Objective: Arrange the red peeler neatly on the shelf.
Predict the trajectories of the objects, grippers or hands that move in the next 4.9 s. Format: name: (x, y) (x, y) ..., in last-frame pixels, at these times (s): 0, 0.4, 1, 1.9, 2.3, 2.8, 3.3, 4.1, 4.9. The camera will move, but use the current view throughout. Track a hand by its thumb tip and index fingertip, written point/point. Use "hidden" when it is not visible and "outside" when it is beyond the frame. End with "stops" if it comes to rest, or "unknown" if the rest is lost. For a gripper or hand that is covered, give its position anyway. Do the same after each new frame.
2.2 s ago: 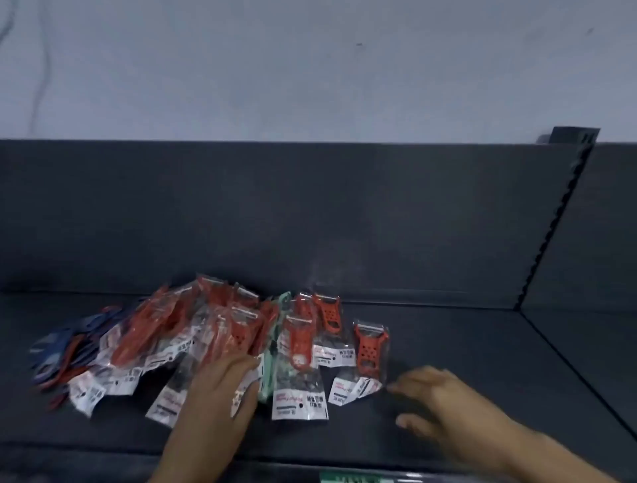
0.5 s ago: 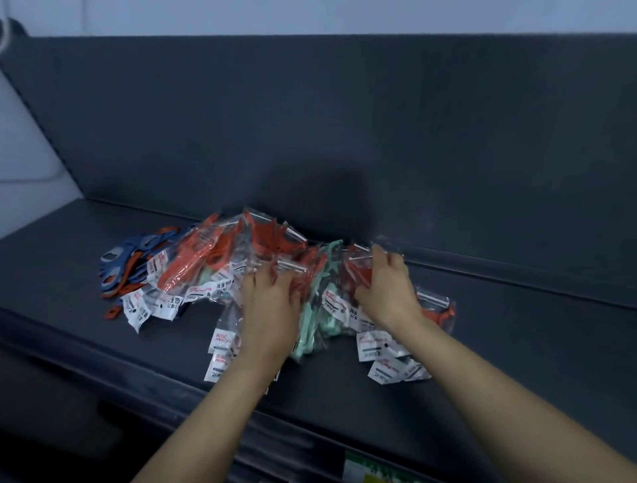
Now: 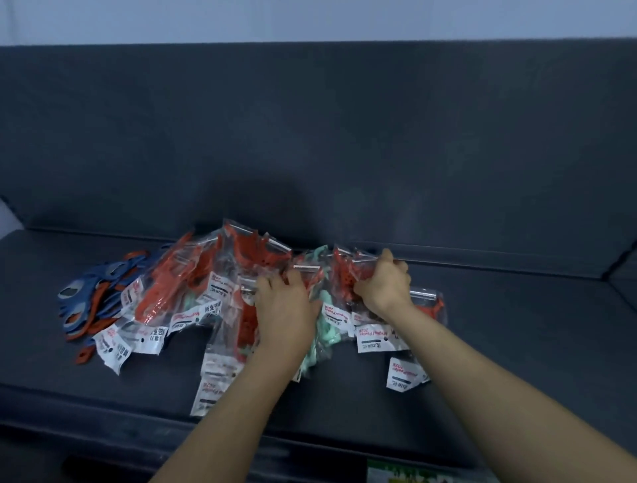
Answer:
bunch of packaged red peelers: (366, 287) (366, 283) (366, 280) (431, 321) (432, 303) (479, 297) (624, 317) outside outside
bunch of packaged red peelers: (297, 294) (295, 279) (259, 276) (312, 276) (325, 245) (387, 200) (548, 258) outside outside
left hand: (319, 292)/(292, 272) (302, 277)/(283, 241) (266, 259)/(238, 235) (323, 283)/(299, 262) (333, 252)/(319, 234) (400, 211)/(379, 183) (538, 272)/(547, 240) outside outside
right hand: (364, 287)/(383, 255) (356, 278)/(378, 257) (355, 279)/(392, 235) (427, 330)/(450, 289) (428, 311)/(449, 263) (467, 301)/(502, 256) (597, 317)/outside outside outside

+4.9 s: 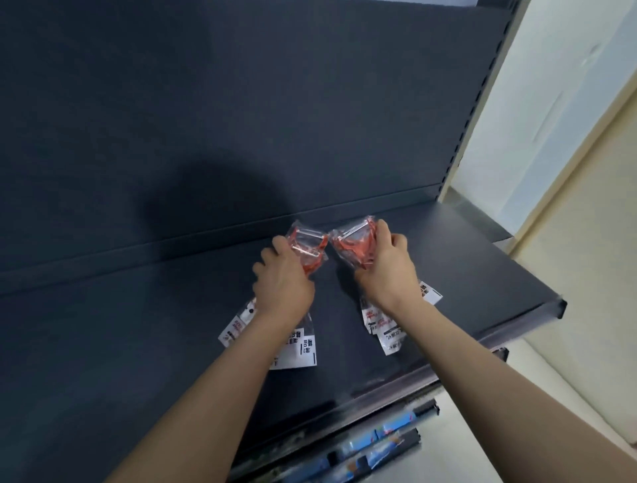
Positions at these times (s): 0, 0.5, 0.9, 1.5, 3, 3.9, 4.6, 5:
bunch of packaged red peelers: (364, 261) (360, 247) (374, 244) (415, 233) (417, 227) (408, 229) (410, 225) (425, 224)
bunch of packaged red peelers: (301, 267) (300, 254) (305, 259) (305, 267) (305, 267) (291, 272) (269, 271) (269, 271)
left hand: (300, 278)/(284, 249) (307, 260)/(283, 234) (345, 252)/(307, 217) (407, 248)/(386, 225) (403, 224)/(390, 214) (337, 265)/(317, 240) (372, 235)/(358, 238) (407, 208)/(388, 210)
right hand: (361, 267)/(376, 223) (356, 254)/(366, 216) (358, 241)/(379, 209) (409, 220)/(417, 214) (417, 213)/(414, 204) (349, 242)/(355, 249) (393, 223)/(387, 215) (432, 213)/(428, 220)

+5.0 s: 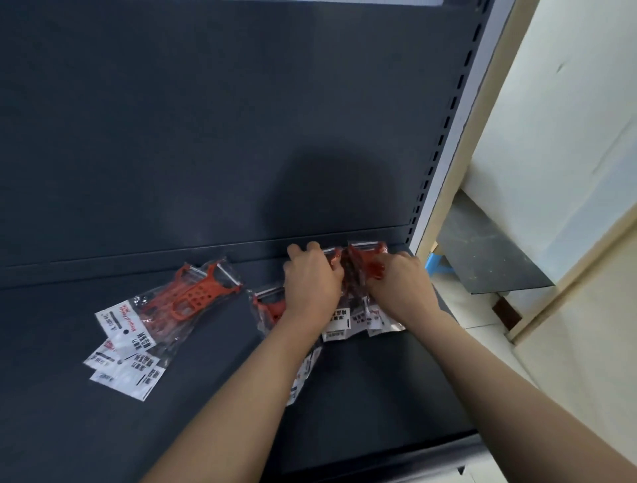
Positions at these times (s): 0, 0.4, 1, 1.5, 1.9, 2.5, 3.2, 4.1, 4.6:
bunch of packaged red peelers: (366, 277) (365, 276) (352, 276) (352, 276) (352, 276) (339, 280) (348, 278) stops
bunch of packaged red peelers: (174, 309) (174, 309) (182, 309) (181, 305) (169, 313) (169, 313) (177, 307) (134, 302) (285, 272)
left hand: (335, 257)/(315, 255) (336, 261)/(334, 274) (218, 301)/(208, 277) (211, 299)/(210, 274) (253, 300)/(241, 269) (307, 283)/(297, 272) (189, 303)/(161, 294) (128, 305)/(118, 297) (293, 262)/(284, 257)
right hand: (368, 266)/(368, 273) (369, 275)/(367, 270) (274, 312)/(285, 305) (275, 303)/(285, 289) (297, 290)/(301, 285) (354, 259)/(358, 258) (258, 272)/(267, 266) (183, 315)/(188, 282) (323, 263)/(328, 271)

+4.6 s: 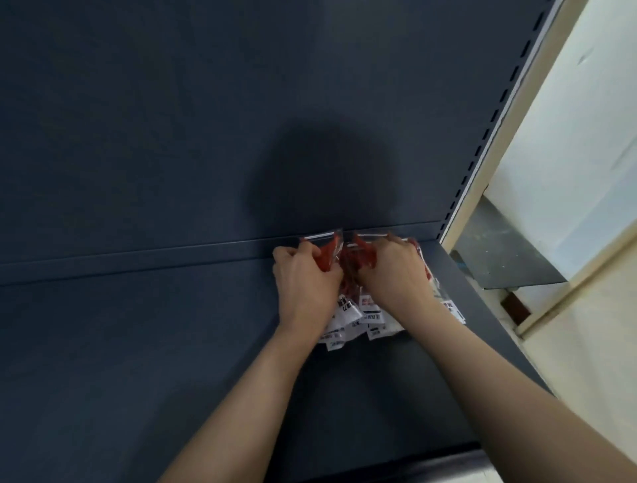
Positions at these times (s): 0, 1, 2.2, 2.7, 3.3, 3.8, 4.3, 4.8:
bunch of packaged red peelers: (388, 274) (371, 277) (386, 282) (365, 308) hidden hidden hidden hidden
bunch of packaged red peelers: (323, 269) (328, 275) (332, 283) (332, 283) hidden hidden hidden hidden
left hand: (335, 259)/(325, 254) (315, 262)/(316, 252) (303, 281)/(302, 261) (116, 392)/(117, 358) outside unknown
right hand: (364, 260)/(370, 268) (365, 256)/(369, 250) (357, 259)/(355, 245) (164, 356)/(175, 319) outside outside unknown

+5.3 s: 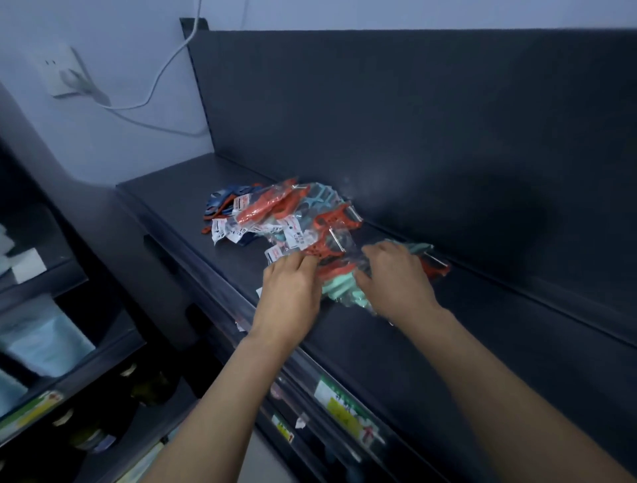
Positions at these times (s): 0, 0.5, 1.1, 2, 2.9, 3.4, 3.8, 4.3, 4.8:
bunch of bagged red peelers: (267, 204) (267, 204) (272, 200) (288, 196) (270, 184) (279, 193) (293, 182) (354, 238) (355, 256)
bunch of bagged red peelers: (334, 219) (334, 219) (331, 224) (338, 226) (336, 224) (354, 230) (383, 238) (428, 274) (425, 276)
left hand: (312, 277)/(316, 261) (325, 258)/(323, 230) (272, 200)/(260, 197) (290, 189)/(276, 173) (269, 191)/(255, 162) (281, 197)/(268, 175) (287, 189)/(283, 158) (340, 248)/(347, 214) (356, 266)/(359, 230)
right hand: (358, 266)/(367, 263) (346, 233)/(361, 226) (313, 215)/(332, 206) (340, 216)/(340, 209) (321, 213)/(342, 210) (333, 223)/(364, 215) (372, 233)/(395, 221) (405, 258)/(445, 259) (399, 273)/(424, 276)

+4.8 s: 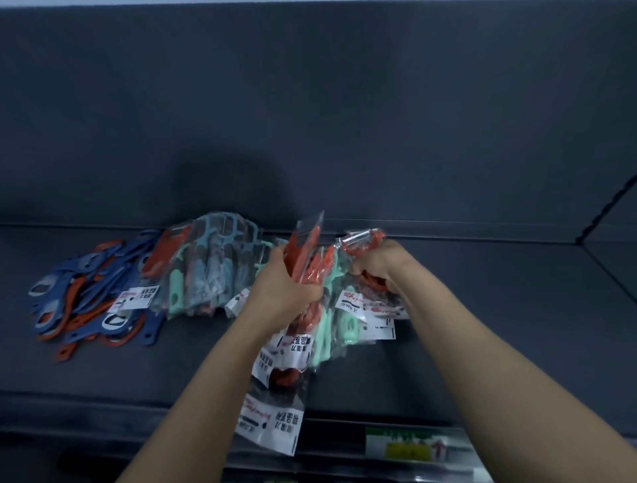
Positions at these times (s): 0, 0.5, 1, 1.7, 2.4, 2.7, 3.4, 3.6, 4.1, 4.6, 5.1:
bunch of bagged red peelers: (307, 277) (291, 262) (246, 278) (200, 281) (314, 228) (500, 246) outside outside outside outside outside
bunch of bagged red peelers: (368, 261) (405, 247) (359, 244) (275, 262) (397, 227) (585, 265) outside outside outside outside outside
left hand: (324, 290)/(302, 249) (310, 265)/(271, 226) (266, 284)/(218, 248) (221, 288)/(175, 250) (329, 242)/(304, 195) (512, 261)/(487, 206) outside outside outside outside outside
right hand: (355, 271)/(372, 262) (387, 241)/(393, 239) (345, 260)/(354, 241) (253, 276)/(299, 244) (387, 240)/(409, 214) (570, 275)/(603, 246) outside outside outside outside outside

